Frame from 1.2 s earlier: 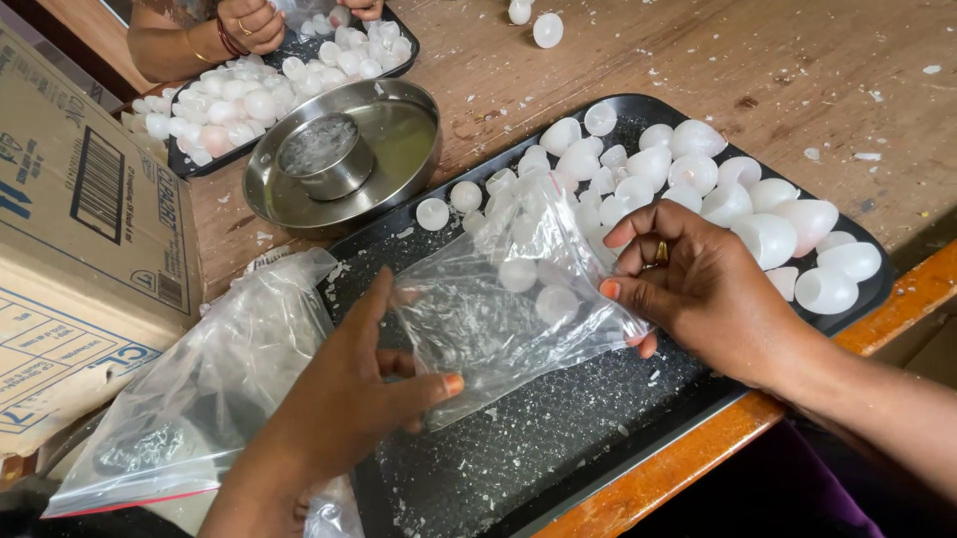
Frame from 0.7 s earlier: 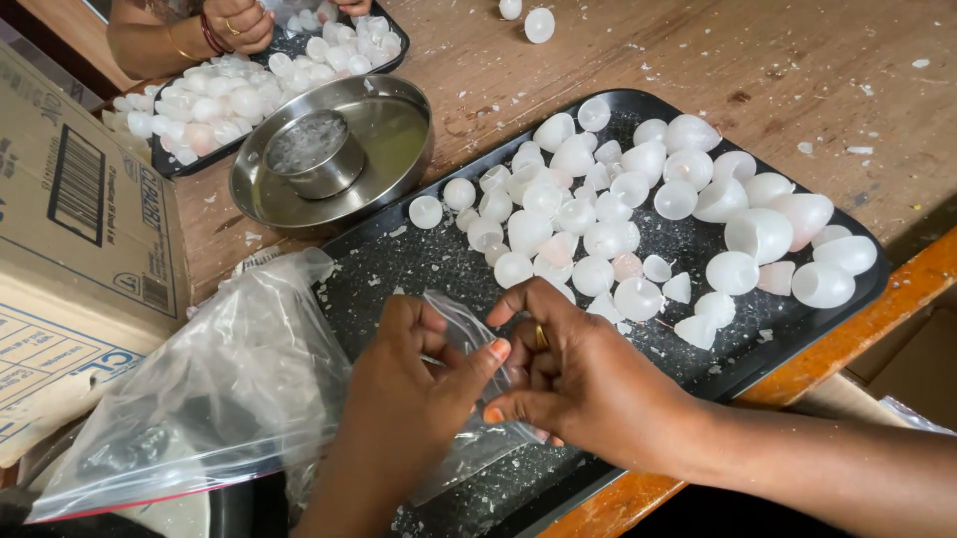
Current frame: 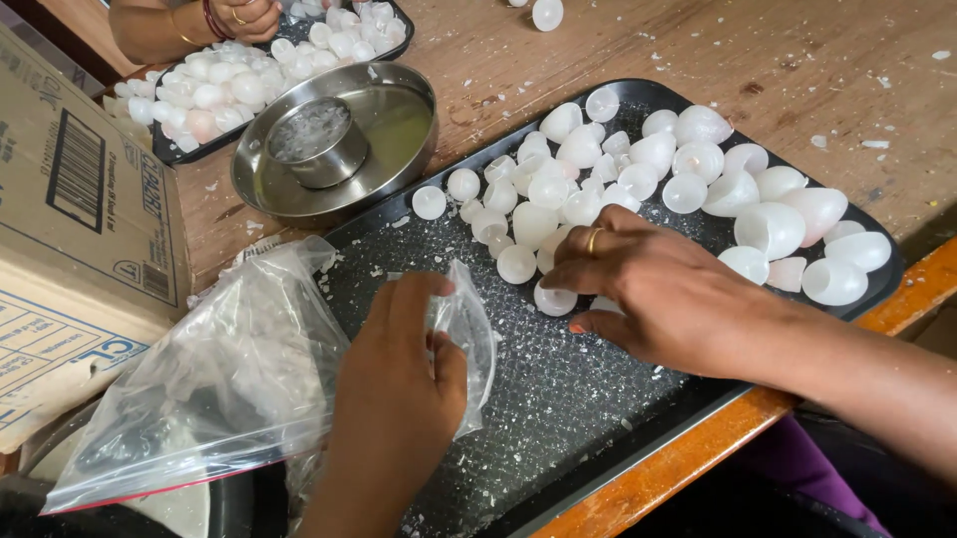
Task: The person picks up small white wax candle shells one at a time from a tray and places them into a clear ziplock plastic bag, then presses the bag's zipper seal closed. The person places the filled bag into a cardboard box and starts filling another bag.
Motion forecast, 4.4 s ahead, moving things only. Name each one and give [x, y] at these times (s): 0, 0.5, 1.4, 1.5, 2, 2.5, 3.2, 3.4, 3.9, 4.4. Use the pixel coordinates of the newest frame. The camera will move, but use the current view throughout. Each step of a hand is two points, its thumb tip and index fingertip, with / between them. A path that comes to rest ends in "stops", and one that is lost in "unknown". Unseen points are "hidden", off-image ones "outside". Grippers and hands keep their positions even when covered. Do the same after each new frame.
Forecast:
small clear ziplock bag: [456, 347] [435, 323] [468, 355] [467, 365] [455, 390] [458, 412] [368, 360] [293, 378] [509, 379] [494, 365]
white wax candle shell: [555, 296] [537, 302] [483, 365] [475, 372] [460, 406] [488, 395] [400, 354] [347, 374] hidden hidden
white wax candle shell: [516, 263] [516, 263] [516, 263] [516, 263] [515, 267] [472, 355] [390, 325] [339, 341] hidden hidden
white wax candle shell: [645, 298] [645, 298] [645, 298] [645, 298] [645, 298] [645, 298] [645, 298] [645, 298] [645, 298] [601, 292]
left hand: [438, 345]/[442, 291] [486, 348]/[473, 353] [448, 370]/[467, 313] [442, 366]/[459, 293] [437, 364]/[456, 324] [431, 374]/[452, 332] [328, 358]/[336, 298] [239, 361]/[261, 298] [491, 358]/[492, 303] [489, 351]/[503, 317]
right hand: [579, 328]/[546, 283] [560, 340]/[542, 308] [564, 267]/[540, 249] [558, 266]/[532, 233] [540, 306]/[514, 243] [513, 374]/[468, 321] [565, 289]/[533, 272] [583, 276]/[555, 259] [649, 335]/[638, 271] [620, 338]/[599, 270]

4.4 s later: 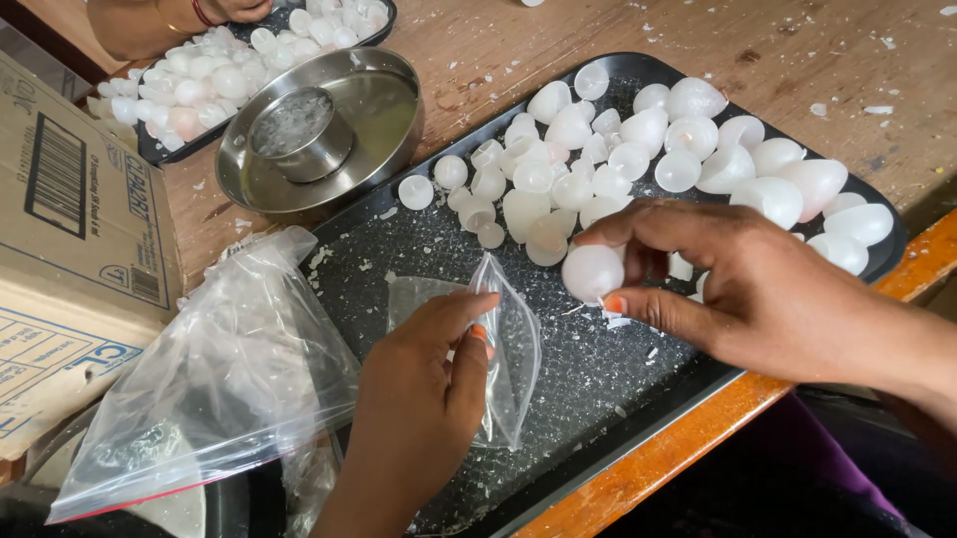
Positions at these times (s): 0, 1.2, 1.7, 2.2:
small clear ziplock bag: [486, 351] [307, 344] [458, 346] [466, 347]
white wax candle shell: [592, 272] [382, 318] hidden hidden
white wax candle shell: [586, 255] [586, 255] [591, 257] [481, 357]
left hand: [481, 337]/[494, 302] [198, 343]/[206, 270] [451, 358]/[470, 289] [444, 355]/[474, 298]
right hand: [614, 318]/[590, 249] [625, 248]/[595, 221] [618, 286]/[577, 234] [505, 365]/[499, 326]

